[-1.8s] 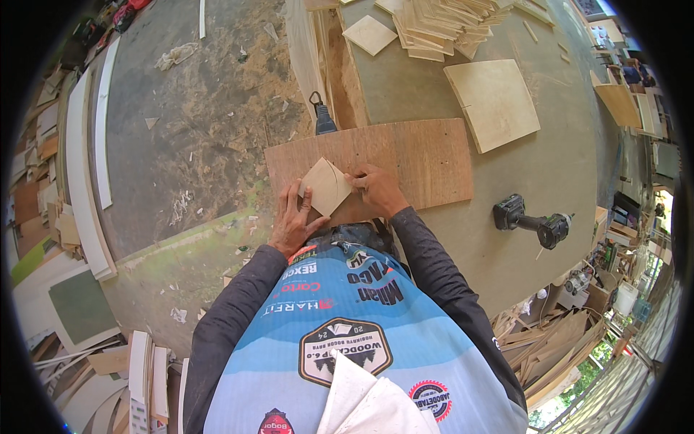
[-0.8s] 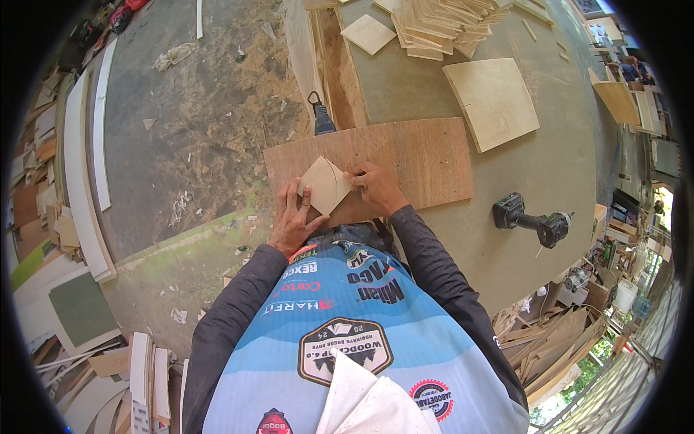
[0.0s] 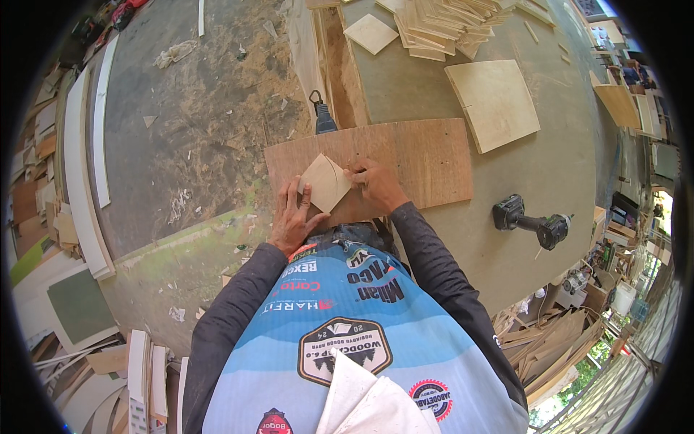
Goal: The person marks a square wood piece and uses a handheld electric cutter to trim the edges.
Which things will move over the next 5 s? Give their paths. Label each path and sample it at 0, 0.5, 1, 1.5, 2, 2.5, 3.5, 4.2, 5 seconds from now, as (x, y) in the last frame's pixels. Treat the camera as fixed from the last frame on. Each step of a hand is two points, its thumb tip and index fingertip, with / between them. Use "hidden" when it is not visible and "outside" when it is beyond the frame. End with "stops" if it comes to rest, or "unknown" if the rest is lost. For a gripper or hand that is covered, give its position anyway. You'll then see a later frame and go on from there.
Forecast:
left hand: (325, 217)/(310, 182) (313, 208)/(312, 180) (313, 207)/(312, 179) (314, 206)/(313, 178) (315, 206)/(312, 178) stops
right hand: (352, 179)/(348, 180) (352, 175)/(346, 177) (351, 174)/(348, 176) (349, 172)/(349, 175) (351, 171)/(345, 171) (351, 170)/(345, 170) (352, 167)/(344, 168) (353, 164)/(342, 165) (350, 161)/(344, 163)

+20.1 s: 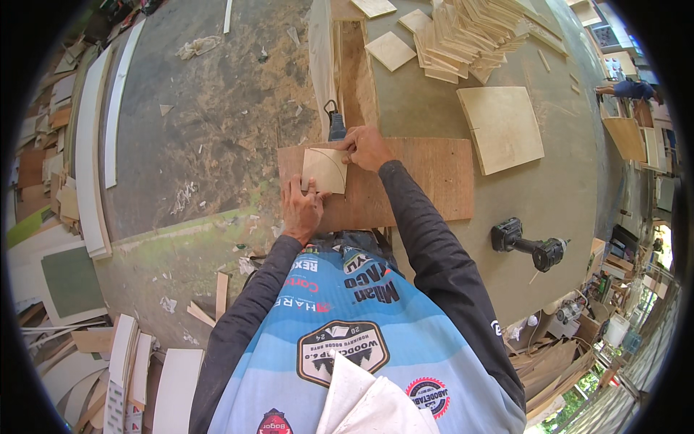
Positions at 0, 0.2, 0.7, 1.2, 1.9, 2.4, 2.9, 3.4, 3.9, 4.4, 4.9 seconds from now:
small pale plywood piece: (324, 171) (324, 172) (323, 169) (320, 162) (310, 163) (319, 177) stops
pointed curved plywood offcut: hidden hidden hidden (356, 139) (393, 134) stops
left hand: (322, 195)/(313, 178) (322, 195)/(313, 179) (323, 192)/(312, 178) (316, 183)/(313, 168) (306, 185)/(306, 138) (310, 197)/(317, 153) (319, 197)/(320, 152) (315, 195)/(317, 152) stops
right hand: (345, 162)/(337, 147) (344, 162)/(337, 147) (343, 160)/(336, 145) (367, 140)/(363, 131) (434, 183)/(436, 177) (381, 239)/(383, 233) (333, 233)/(337, 228) (323, 199)/(325, 196) (326, 192)/(327, 192) stops

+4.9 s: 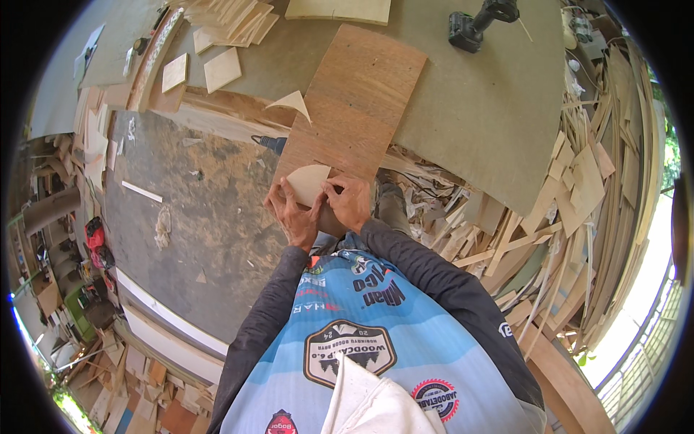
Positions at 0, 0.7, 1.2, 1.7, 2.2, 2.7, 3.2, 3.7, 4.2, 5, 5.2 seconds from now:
small pale plywood piece: (307, 183) (309, 182) (309, 182) (311, 182) (310, 181) (311, 181) (311, 180) (319, 184) (321, 182) (317, 189) (325, 196)
left hand: (320, 194)/(285, 175) (321, 195)/(286, 170) (321, 194)/(285, 170) (323, 195)/(289, 169) (323, 192)/(288, 170) (324, 193)/(288, 169) (324, 191)/(288, 168) (330, 200)/(295, 173) (328, 199)/(297, 168) (329, 206)/(294, 181) (333, 214)/(302, 185)
right hand: (325, 184)/(326, 183) (327, 184)/(329, 185) (327, 185)/(327, 186) (329, 183)/(331, 185) (327, 180)/(330, 183) (329, 181)/(330, 184) (328, 180)/(330, 183) (335, 184)/(337, 188) (334, 184)/(337, 189) (336, 190)/(337, 193) (343, 198)/(344, 202)

